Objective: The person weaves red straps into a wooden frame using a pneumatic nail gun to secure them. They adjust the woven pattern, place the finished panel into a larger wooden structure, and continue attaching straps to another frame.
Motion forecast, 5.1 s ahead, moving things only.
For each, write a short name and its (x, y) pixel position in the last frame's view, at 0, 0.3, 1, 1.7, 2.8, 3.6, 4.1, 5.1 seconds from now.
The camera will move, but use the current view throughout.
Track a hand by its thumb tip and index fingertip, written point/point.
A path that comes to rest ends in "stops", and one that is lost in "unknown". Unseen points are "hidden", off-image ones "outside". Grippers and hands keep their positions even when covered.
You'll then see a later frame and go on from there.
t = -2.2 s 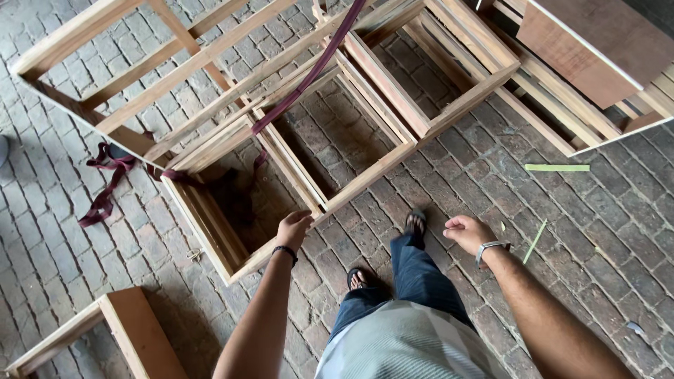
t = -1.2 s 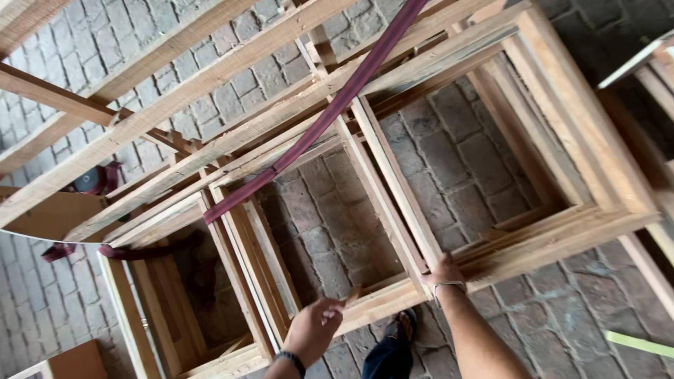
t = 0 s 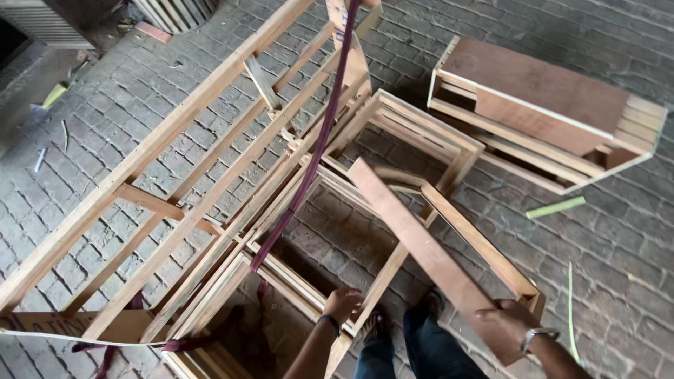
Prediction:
rectangular wooden seat frame: (448, 253) (473, 304) outside outside hidden hidden outside outside
left hand: (359, 298)/(360, 292) (379, 282)/(380, 279) (448, 266)/(450, 270) outside outside outside outside outside
right hand: (476, 314)/(486, 315) (505, 378)/outside outside outside outside outside outside outside

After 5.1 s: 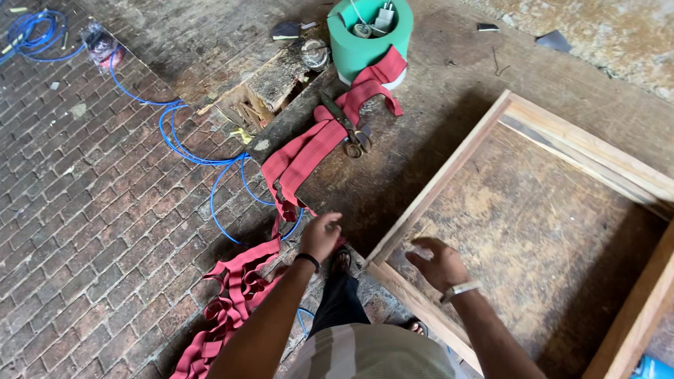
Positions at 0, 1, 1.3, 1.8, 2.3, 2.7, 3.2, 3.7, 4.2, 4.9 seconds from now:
rectangular wooden seat frame: (537, 242) (537, 242) (537, 242) (537, 242) (537, 242) (515, 243) (529, 238) stops
red webbing strap: (311, 153) (352, 141) (352, 136) (376, 186) (551, 329) (576, 361) (499, 295) (522, 305) (613, 361) (579, 302)
large metal scissors: (345, 124) (398, 183) (413, 174) (400, 147) stops
blue pneumatic staple gun: (653, 368) (653, 368) (653, 368) (653, 368) (653, 368) (653, 368) (653, 368) (653, 368) (653, 368) outside
left hand: (339, 227)/(340, 215) (340, 167)/(344, 160) (339, 157)/(346, 155) (337, 241)/(353, 235) (418, 357)/(421, 340) (405, 314)/(414, 296) (433, 243)/(434, 241) (561, 266)/(570, 262) outside outside
right hand: (407, 256)/(410, 242) (392, 217)/(390, 221) (391, 199)/(402, 202) (409, 143)/(399, 139) (590, 313)/(615, 297) (576, 351)/(606, 333) (498, 285)/(516, 263) (562, 310)/(574, 295) outside outside

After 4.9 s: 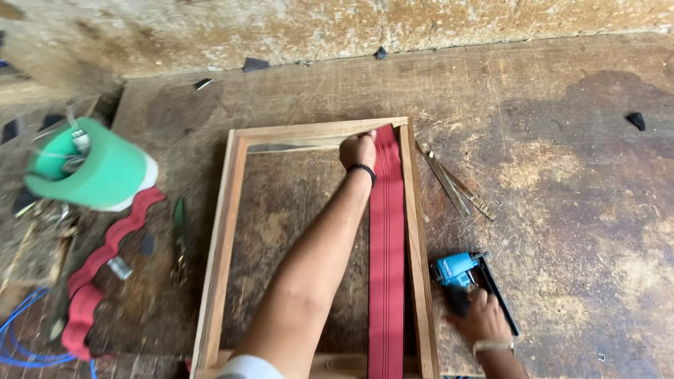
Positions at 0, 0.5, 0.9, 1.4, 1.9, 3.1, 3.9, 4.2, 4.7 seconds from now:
red webbing strap: (386, 253) (378, 232) (377, 222) (373, 216) (373, 219) (381, 243) stops
red webbing strap: (97, 263) (97, 263) (97, 263) (97, 263) (97, 263) (97, 263) (97, 263) (97, 263) (134, 278)
blue pneumatic staple gun: (469, 286) (464, 226) (400, 131) (396, 134) (392, 134) (397, 154) (452, 216) stops
left hand: (372, 129)/(370, 135) (377, 127)/(373, 126) (371, 125)/(369, 125) (371, 124)/(366, 126) (369, 127)/(357, 130) (377, 198)/(372, 196) (328, 292)/(330, 286) (196, 294)/(189, 291) (112, 340)/(93, 334)
right hand: (446, 314)/(474, 294) (446, 232)/(455, 234) (387, 137)/(393, 140) (385, 142)/(390, 145) (381, 144)/(384, 146) (383, 162)/(389, 165) (411, 242)/(418, 219) (309, 296)/(305, 278) (192, 339)/(196, 322)

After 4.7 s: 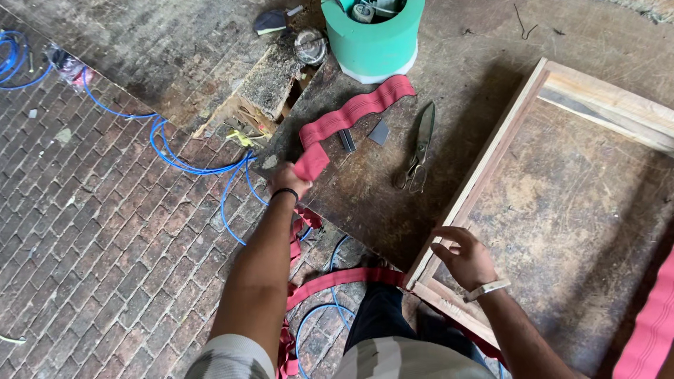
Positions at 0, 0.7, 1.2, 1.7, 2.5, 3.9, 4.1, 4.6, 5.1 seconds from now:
red webbing strap: (321, 137) (493, 282) outside outside outside (639, 226) (621, 215) (639, 206) (647, 197)
left hand: (312, 185)/(296, 168) (453, 281)/(459, 228) outside/(558, 336) (474, 345)/(471, 327) outside outside outside outside outside
right hand: (433, 245)/(434, 231) (517, 257)/(480, 219) outside outside (664, 213)/(668, 201) outside outside outside outside

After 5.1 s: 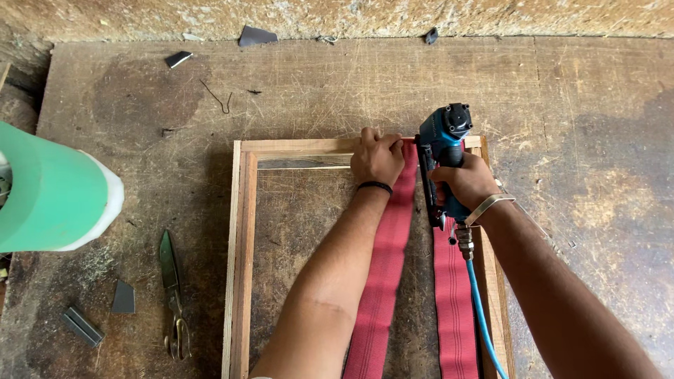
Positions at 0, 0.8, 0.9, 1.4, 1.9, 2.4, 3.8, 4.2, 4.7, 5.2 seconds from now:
red webbing strap: (453, 274) (453, 274) (453, 274) (453, 274) (453, 274) (456, 285) (449, 300) stops
red webbing strap: (384, 263) (385, 266) (385, 266) (388, 267) (383, 277) (392, 293) stops
blue pneumatic staple gun: (444, 160) (430, 159) (430, 159) (419, 153) (529, 241) (555, 312) (535, 291) outside outside outside
left hand: (399, 143)/(397, 140) (396, 155)/(379, 136) (395, 173)/(374, 160) (396, 196)/(377, 188) (390, 271)/(379, 256) (457, 303)/(439, 287) (447, 333)/(449, 327) outside outside outside
right hand: (432, 176)/(437, 176) (417, 177)/(420, 176) (416, 175)/(418, 173) (408, 171)/(411, 169) (519, 261)/(539, 228) (546, 338)/(559, 314) (555, 327)/(552, 312) outside outside outside

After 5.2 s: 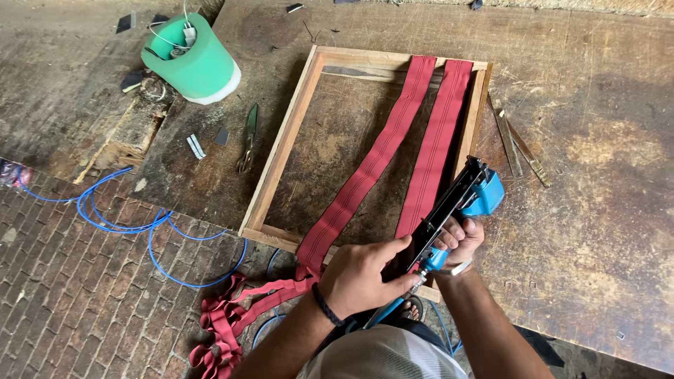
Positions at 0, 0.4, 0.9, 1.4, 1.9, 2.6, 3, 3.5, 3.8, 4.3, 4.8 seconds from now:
rectangular wooden seat frame: (366, 163) (366, 163) (366, 163) (366, 163) (366, 163) (366, 163) (366, 163) (366, 163) (366, 163) (366, 163) (380, 153)
red webbing strap: (434, 153) (434, 153) (434, 153) (434, 153) (434, 153) (434, 153) (434, 153) (434, 153) (455, 156) (466, 149) (442, 194)
blue pneumatic staple gun: (455, 216) (371, 172) (237, 109) (219, 101) (241, 114) (303, 120) (364, 148) (499, 212) (527, 216) (519, 228) (519, 228)
silver strip of staples: (194, 148) (194, 148) (199, 152) (204, 155) (202, 128) hidden hidden hidden hidden hidden hidden
left hand: (417, 281)/(409, 238) (339, 234)/(335, 210) (198, 130)/(198, 131) (202, 156)/(197, 150) (197, 116)/(197, 110) (269, 138)/(288, 138) (341, 143)/(360, 157) (436, 192)/(428, 191) (440, 172)/(435, 178) (448, 188)/(458, 192) (447, 203)/(457, 209)
right hand: (471, 220)/(461, 221) (409, 180)/(404, 191) (274, 118)/(264, 114) (252, 113)/(244, 107) (273, 128)/(266, 121) (345, 148)/(342, 133) (378, 169)/(371, 157) (481, 220)/(492, 217) (499, 230)/(514, 203) (451, 214)/(473, 205) (456, 223)/(484, 202)

